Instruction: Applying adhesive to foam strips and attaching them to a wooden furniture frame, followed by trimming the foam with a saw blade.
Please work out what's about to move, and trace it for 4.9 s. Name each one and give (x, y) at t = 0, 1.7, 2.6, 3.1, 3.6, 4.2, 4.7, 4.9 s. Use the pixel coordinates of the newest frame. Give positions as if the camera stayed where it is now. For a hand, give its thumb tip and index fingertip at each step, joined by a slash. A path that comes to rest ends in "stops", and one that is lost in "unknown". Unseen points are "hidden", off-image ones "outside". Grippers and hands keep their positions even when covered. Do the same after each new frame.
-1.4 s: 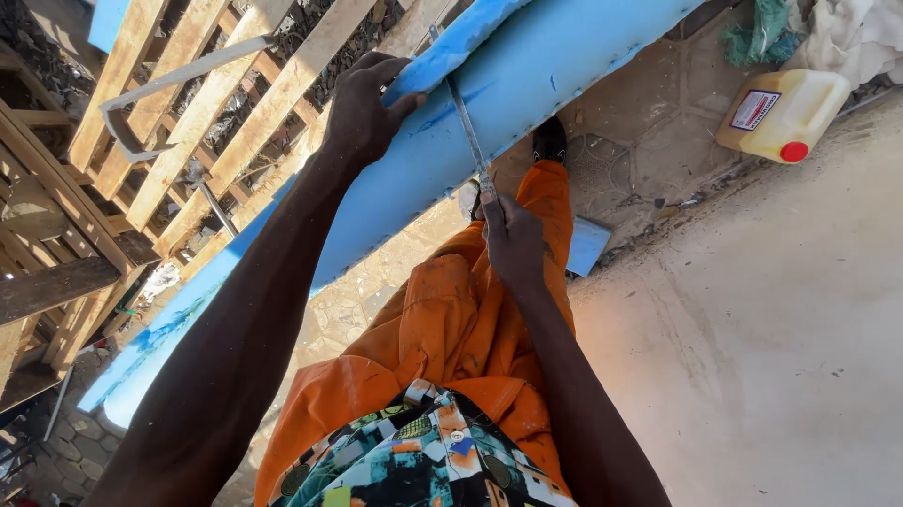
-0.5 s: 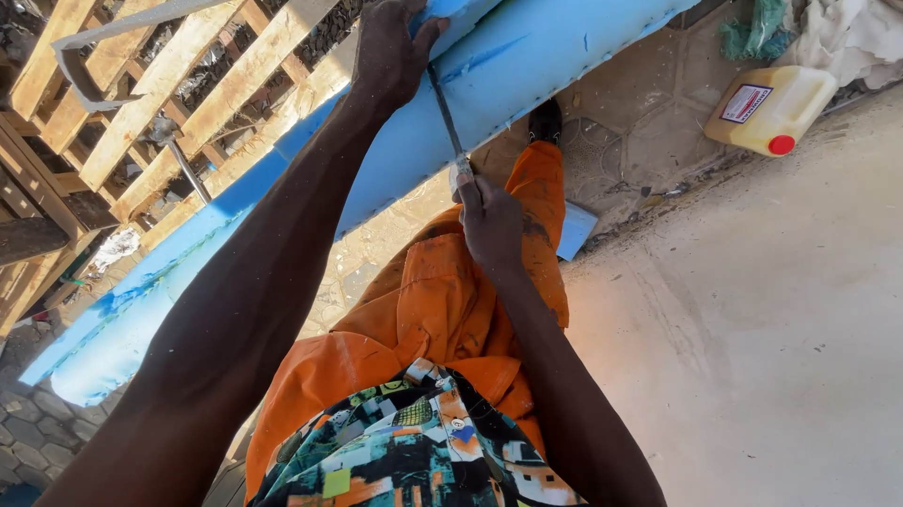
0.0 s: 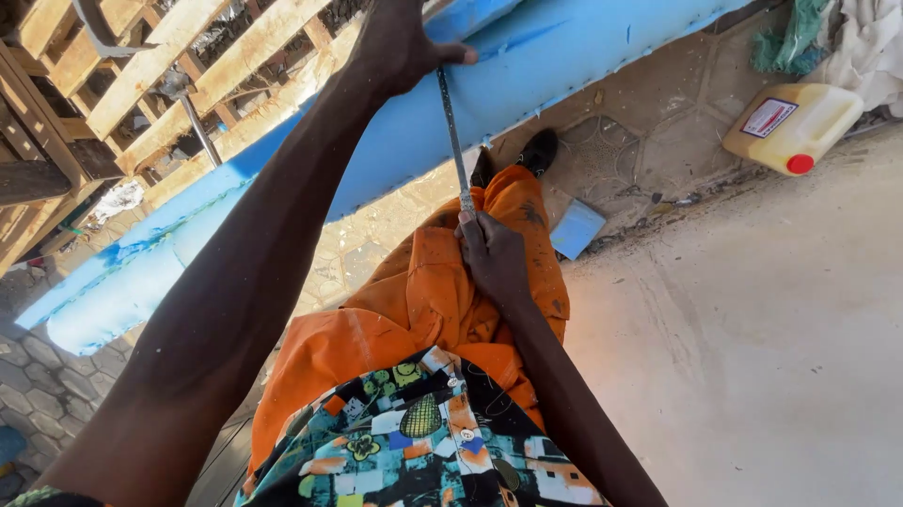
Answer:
thin metal hacksaw blade: (456, 146) (386, 181) (369, 189) (387, 207) (453, 203) (362, 146) (362, 171) (340, 169)
short blue foam strip: (463, 17) (383, 80) (356, 96) hidden hidden (78, 56) stops
tiny pale blue foam scrap: hidden hidden hidden hidden hidden (349, 116) (308, 149) (356, 134)
left hand: (479, 55)/outside (390, 110)/(364, 59) (351, 81)/(332, 50) unknown
right hand: (465, 216)/(456, 239) (394, 239)/(393, 263) (386, 236)/(395, 261) (408, 278)/(417, 300) (463, 293)/(450, 310) (414, 235)/(419, 222) (319, 153)/(323, 131) (348, 136)/(365, 126)

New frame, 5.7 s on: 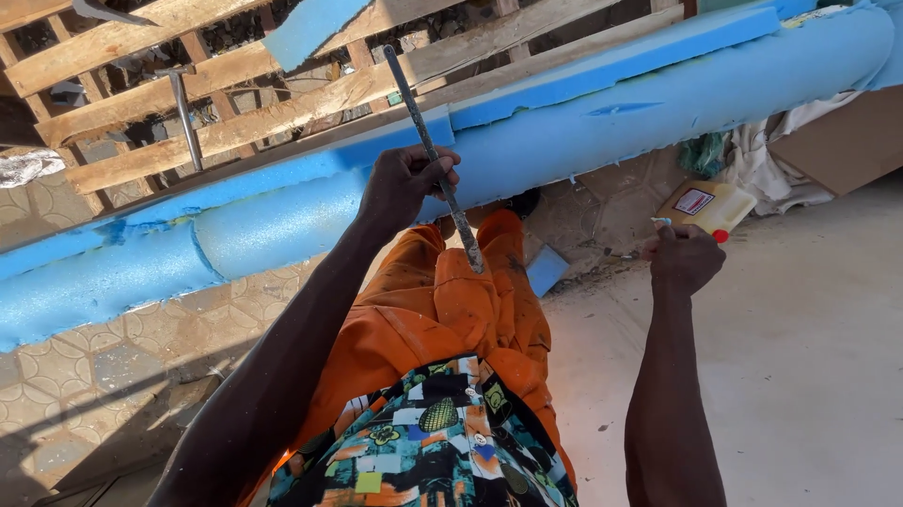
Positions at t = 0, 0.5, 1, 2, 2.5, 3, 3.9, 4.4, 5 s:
thin metal hacksaw blade: (433, 158) (410, 162) (412, 169) (442, 182) (436, 174) (397, 176) (355, 184) (350, 186) (343, 232)
left hand: (450, 160)/(458, 159) (429, 167)/(438, 164) (428, 174)/(437, 171) (437, 136)/(435, 135) (437, 144)/(442, 140) (399, 140)/(404, 142) (353, 160)/(367, 172) (343, 161)/(368, 162) (301, 198)/(336, 193)
right hand: (650, 229)/(663, 229) (655, 212)/(640, 236) (612, 164)/(610, 157) (484, 251)/(463, 253) (472, 245)/(476, 241) (427, 239)/(421, 251) (389, 235)/(392, 255) (381, 238)/(385, 255) (378, 274)/(388, 267)

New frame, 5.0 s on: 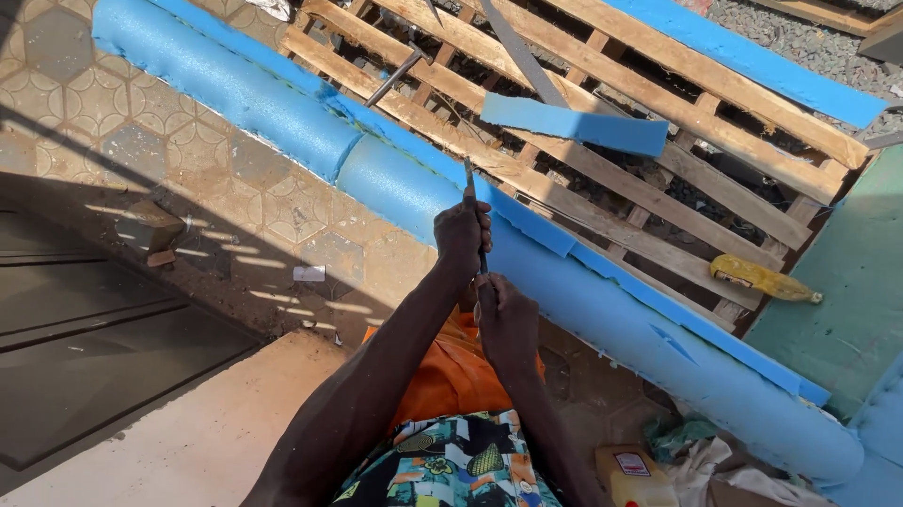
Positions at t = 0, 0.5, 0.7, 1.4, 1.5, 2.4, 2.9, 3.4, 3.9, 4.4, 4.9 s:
thin metal hacksaw blade: (477, 232) (435, 191) (393, 162) (378, 146) (377, 141) (359, 133) (378, 113) (356, 99) (339, 101) (352, 111) (342, 149)
left hand: (469, 190)/(490, 209) (430, 133)/(450, 160) (378, 99)/(402, 122) (361, 80)/(378, 94) (365, 73)/(376, 83) (336, 64)/(366, 89) (303, 66)/(310, 89) (353, 77)/(374, 92) (334, 66)/(359, 93) (341, 82)/(372, 104) (331, 74)/(365, 110)
right hand: (485, 276)/(481, 279) (443, 234)/(436, 245) (402, 209)/(397, 222) (391, 196)/(382, 211) (395, 200)/(386, 219) (381, 192)/(369, 208) (388, 188)/(381, 196) (369, 177)/(377, 170) (347, 180)/(349, 180) (357, 181)/(362, 184) (341, 196)/(345, 197)

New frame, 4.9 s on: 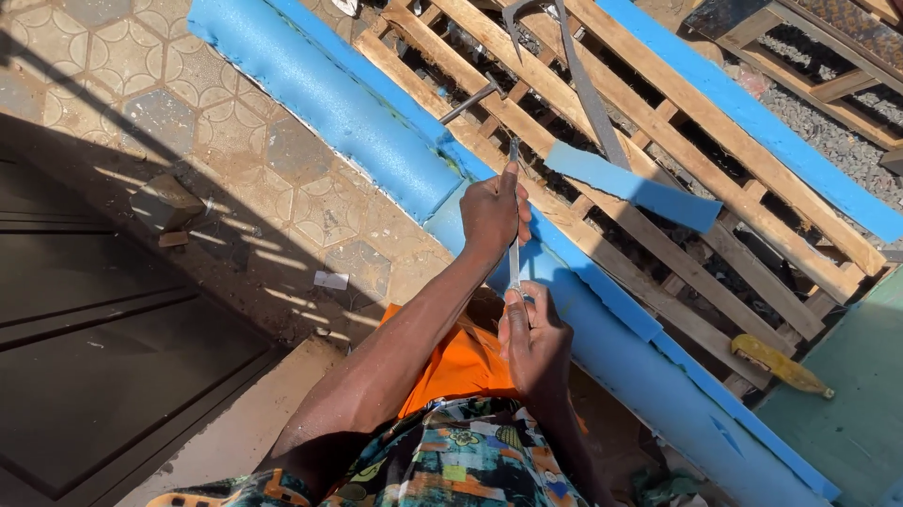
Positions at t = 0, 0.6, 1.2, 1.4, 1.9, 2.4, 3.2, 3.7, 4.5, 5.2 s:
thin metal hacksaw blade: (514, 242) (527, 228) (527, 233) (546, 240) (550, 237) (557, 238) (545, 232) (553, 233) (551, 228) (548, 220)
left hand: (514, 163)/(534, 201) (540, 174)/(542, 196) (536, 200)/(552, 237) (558, 219)/(563, 261) (556, 229)/(553, 273) (562, 231)/(558, 276) (551, 227)/(552, 268) (560, 227)/(560, 268) (562, 229)/(557, 272) (541, 202)/(541, 246)
right hand: (517, 296)/(509, 291) (530, 300)/(523, 299) (579, 244)/(575, 254) (571, 185)/(585, 188) (584, 180)/(558, 206) (587, 176)/(559, 206) (621, 177)/(623, 174) (568, 174)/(561, 183) (570, 174)/(560, 186) (640, 166)/(616, 176)

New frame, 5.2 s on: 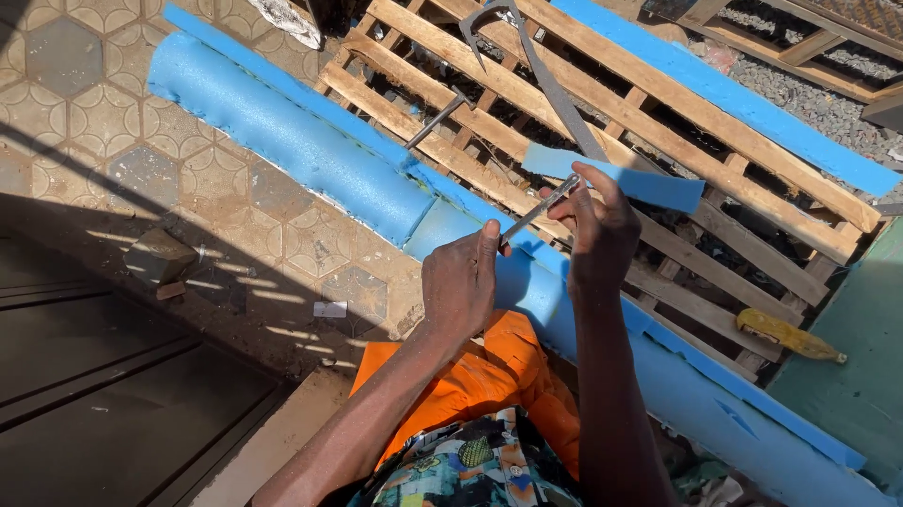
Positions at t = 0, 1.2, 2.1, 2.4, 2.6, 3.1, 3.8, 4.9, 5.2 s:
thin metal hacksaw blade: (505, 237) (496, 255) (524, 224) (517, 202) (481, 234) (479, 239) (490, 218) (490, 243) (493, 252)
left hand: (492, 222)/(503, 263) (499, 248)/(486, 284) (526, 211)/(521, 252) (510, 166)/(529, 166) (487, 136)/(504, 169) (468, 122)/(486, 154) (444, 142)/(453, 158) (487, 201)/(484, 246) (484, 206)/(485, 249)
right hand: (586, 173)/(568, 184) (570, 207)/(571, 190) (555, 215)/(546, 226) (529, 224)/(506, 252) (478, 265)/(475, 254) (480, 255)/(460, 277) (500, 233)/(480, 247) (489, 237)/(484, 266) (493, 229)/(481, 269)

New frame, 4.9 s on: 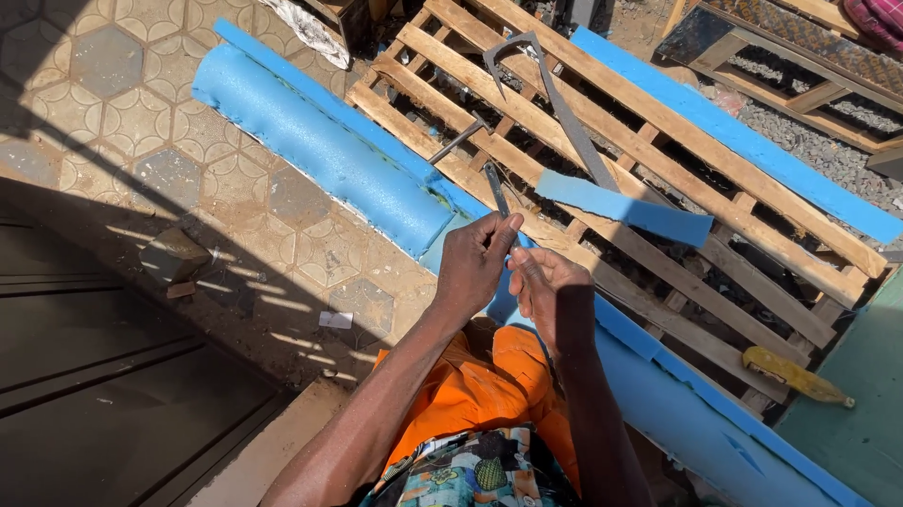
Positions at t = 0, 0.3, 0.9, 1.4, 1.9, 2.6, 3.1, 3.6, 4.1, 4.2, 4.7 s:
thin metal hacksaw blade: (514, 253) (516, 262) (513, 249) (505, 242) (499, 231) (492, 250) (490, 250) (487, 250) (492, 248) (491, 249) (499, 245)
left hand: (514, 213)/(508, 256) (511, 218)/(509, 259) (508, 210)/(505, 250) (511, 211)/(517, 218) (509, 214)/(528, 236) (485, 174)/(502, 191) (475, 161)/(489, 174) (469, 158)/(491, 171) (469, 164)/(492, 162) (461, 161)/(486, 168) (482, 172)/(499, 173)
right hand: (513, 248)/(505, 277) (517, 241)/(502, 279) (515, 251)/(501, 278) (504, 267)/(487, 301) (505, 278)/(483, 281) (494, 284)/(480, 312) (495, 287)/(479, 317) (495, 284)/(477, 313) stops

